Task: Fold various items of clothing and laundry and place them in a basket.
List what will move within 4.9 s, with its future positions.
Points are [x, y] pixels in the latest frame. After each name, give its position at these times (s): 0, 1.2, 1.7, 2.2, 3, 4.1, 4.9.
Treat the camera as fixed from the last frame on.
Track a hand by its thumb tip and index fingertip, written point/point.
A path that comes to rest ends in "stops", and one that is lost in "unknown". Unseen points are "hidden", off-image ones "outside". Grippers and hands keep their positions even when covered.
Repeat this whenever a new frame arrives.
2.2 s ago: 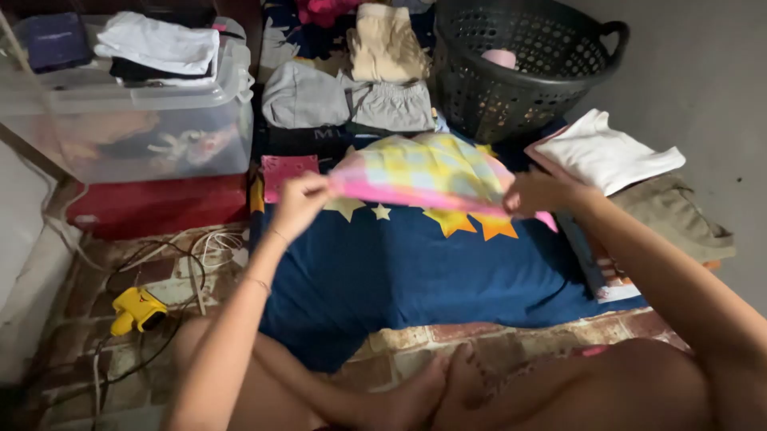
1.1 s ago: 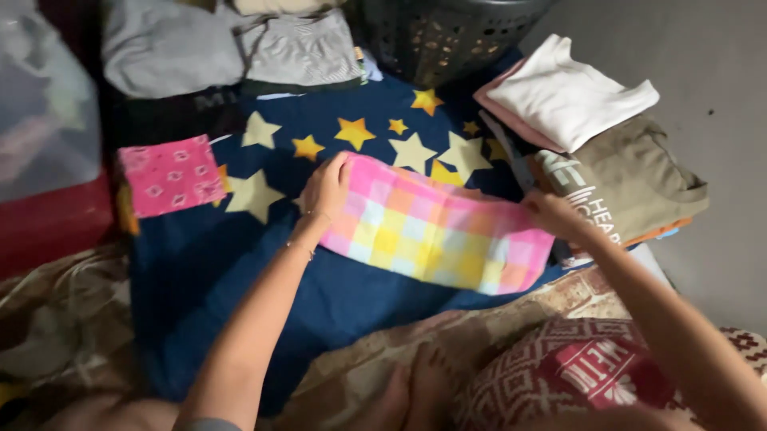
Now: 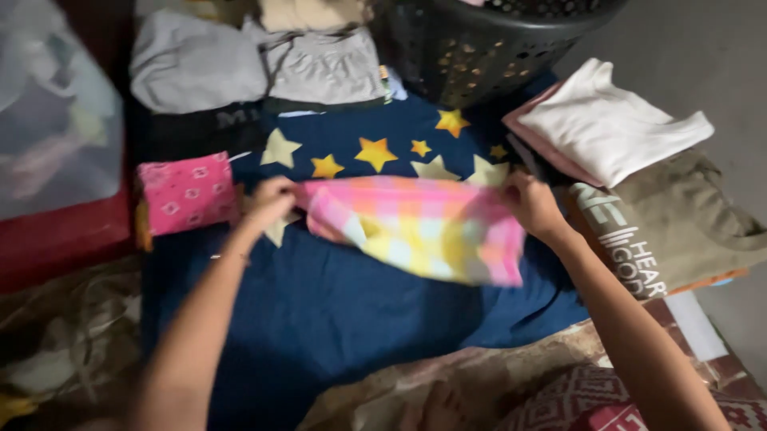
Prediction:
pink and yellow plaid handkerchief: [413, 225] [352, 232] [351, 227] [352, 230] [354, 230] [351, 228] [352, 214]
left hand: [294, 194]/[298, 188] [245, 237]/[236, 235] [240, 236]/[237, 233] [244, 238]/[240, 233] [247, 241]/[243, 230] [232, 234]/[234, 226] [165, 222]/[159, 215]
right hand: [497, 203]/[502, 194] [434, 249]/[440, 244] [461, 255]/[448, 239] [457, 256]/[453, 247] [460, 261]/[453, 250] [449, 260]/[443, 248] [514, 197]/[513, 182]

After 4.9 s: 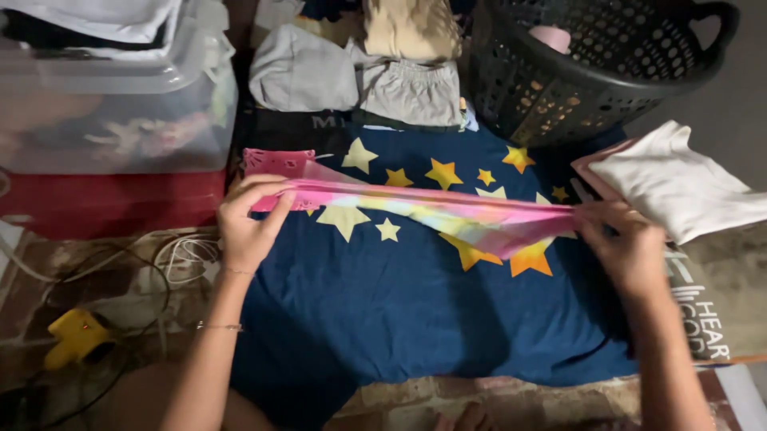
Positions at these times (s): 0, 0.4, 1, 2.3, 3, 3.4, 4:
pink and yellow plaid handkerchief: [437, 213] [450, 215] [455, 221] [445, 247] [435, 220] stops
left hand: [288, 191]/[285, 184] [286, 195]/[283, 181] [274, 185]/[269, 163] [292, 168]/[279, 170] [359, 167]/[348, 164] [432, 192]/[436, 189] [357, 229]/[352, 208]
right hand: [580, 224]/[582, 210] [625, 213]/[624, 205] [620, 218]/[622, 221] [585, 215]/[581, 216] [525, 201]/[525, 196] [523, 234]/[539, 231] [528, 260]/[533, 261]

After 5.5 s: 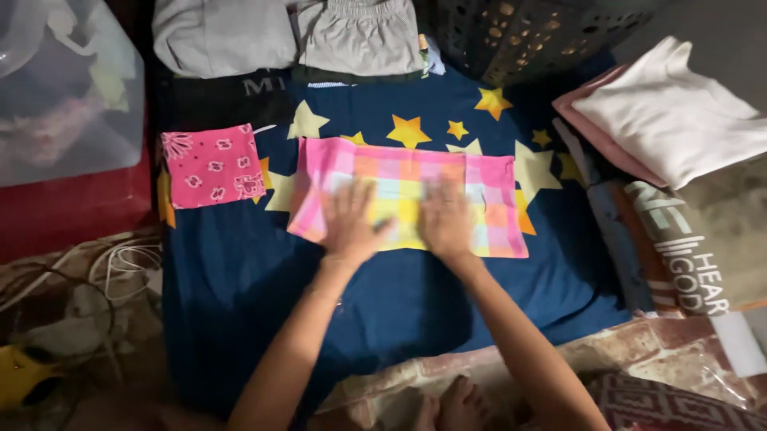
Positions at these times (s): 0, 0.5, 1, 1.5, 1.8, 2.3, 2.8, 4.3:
left hand: [389, 219]/[371, 182] [309, 183]/[289, 165] [360, 191]/[346, 163] [362, 191]/[341, 163] [361, 191]/[340, 163] [362, 188]/[340, 159] [362, 193]/[339, 165] [304, 203]/[291, 176]
right hand: [424, 205]/[429, 179] [499, 205]/[534, 178] [498, 177]/[516, 159] [373, 190]/[370, 161] [456, 171]/[469, 151] [384, 200]/[398, 172] [527, 229]/[548, 208] [489, 214]/[509, 193]

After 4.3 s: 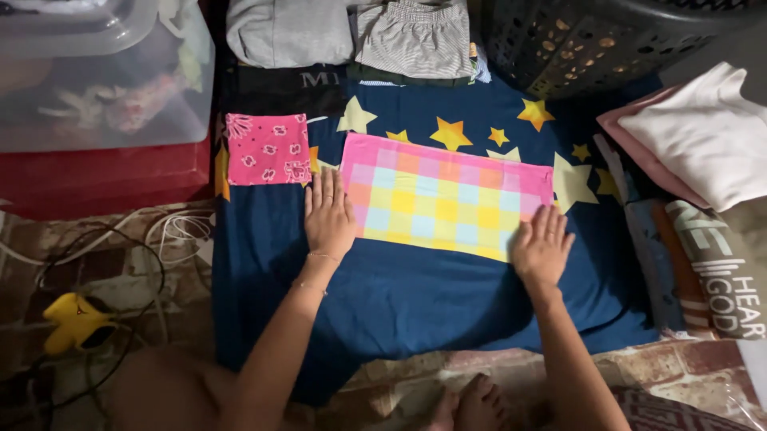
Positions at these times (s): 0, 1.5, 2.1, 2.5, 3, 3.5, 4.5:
pink and yellow plaid handkerchief: [443, 196] [393, 195] [398, 193] [392, 193] [391, 198] [392, 194] [436, 236]
left hand: [346, 197]/[336, 170] [362, 188]/[355, 201] [353, 210]/[341, 178] [341, 205]/[339, 176] [343, 216]/[332, 199] [341, 206]/[328, 209] [377, 199]/[380, 187]
right hand: [523, 223]/[545, 204] [362, 245]/[364, 213] [439, 246]/[444, 230] [431, 248]/[437, 232] [437, 257]/[439, 239] [448, 151]/[454, 156] [456, 183]/[471, 187]

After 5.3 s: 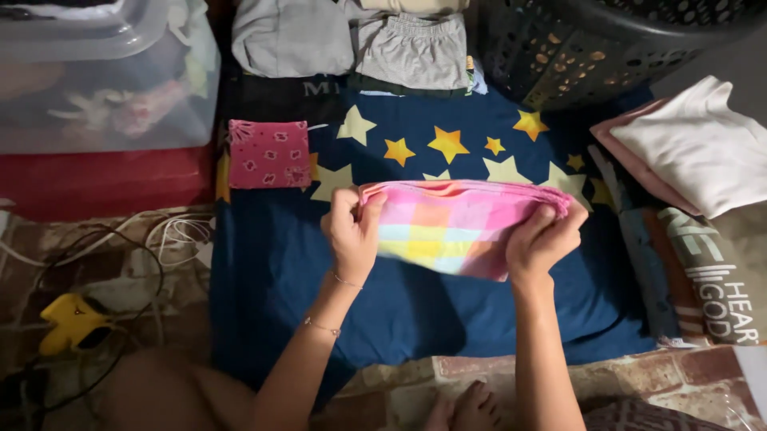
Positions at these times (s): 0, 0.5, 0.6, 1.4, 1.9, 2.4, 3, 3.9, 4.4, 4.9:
pink and yellow plaid handkerchief: [455, 225] [456, 207] [455, 214] [420, 219] [424, 216] [424, 216] [424, 216] [424, 216] [424, 216] [432, 192]
left hand: [378, 195]/[363, 204] [370, 190]/[363, 178] [365, 191]/[359, 183] [379, 169]/[374, 168] [419, 203]/[414, 174] [428, 234]/[418, 184] [431, 295]/[443, 276] [359, 249]/[383, 218] [360, 232]/[381, 223] [382, 182]/[375, 184]
right hand: [548, 206]/[562, 198] [545, 197]/[557, 195] [541, 201]/[554, 200] [473, 177]/[479, 179] [424, 203]/[427, 174] [444, 221]/[452, 195] [419, 205]/[407, 183] [480, 274]/[457, 242] [479, 266]/[462, 238] [480, 194]/[484, 203]

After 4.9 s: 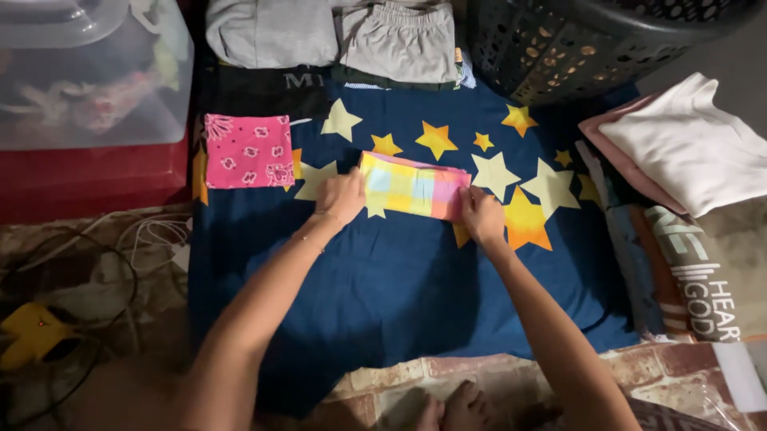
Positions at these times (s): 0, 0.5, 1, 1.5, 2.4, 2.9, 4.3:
pink and yellow plaid handkerchief: [413, 187] [412, 183] [411, 183] [412, 184] [407, 177] [400, 218] [401, 188]
left hand: [362, 177]/[355, 179] [360, 172]/[357, 166] [412, 184]/[413, 159] [409, 185]/[408, 158] [397, 172]/[411, 148] [373, 227]/[393, 217] [378, 175]/[370, 183]
right hand: [462, 188]/[467, 197] [458, 177]/[466, 186] [461, 177]/[470, 186] [405, 175]/[408, 154] [442, 163]/[455, 154] [414, 282]/[418, 266] [419, 184]/[431, 190]

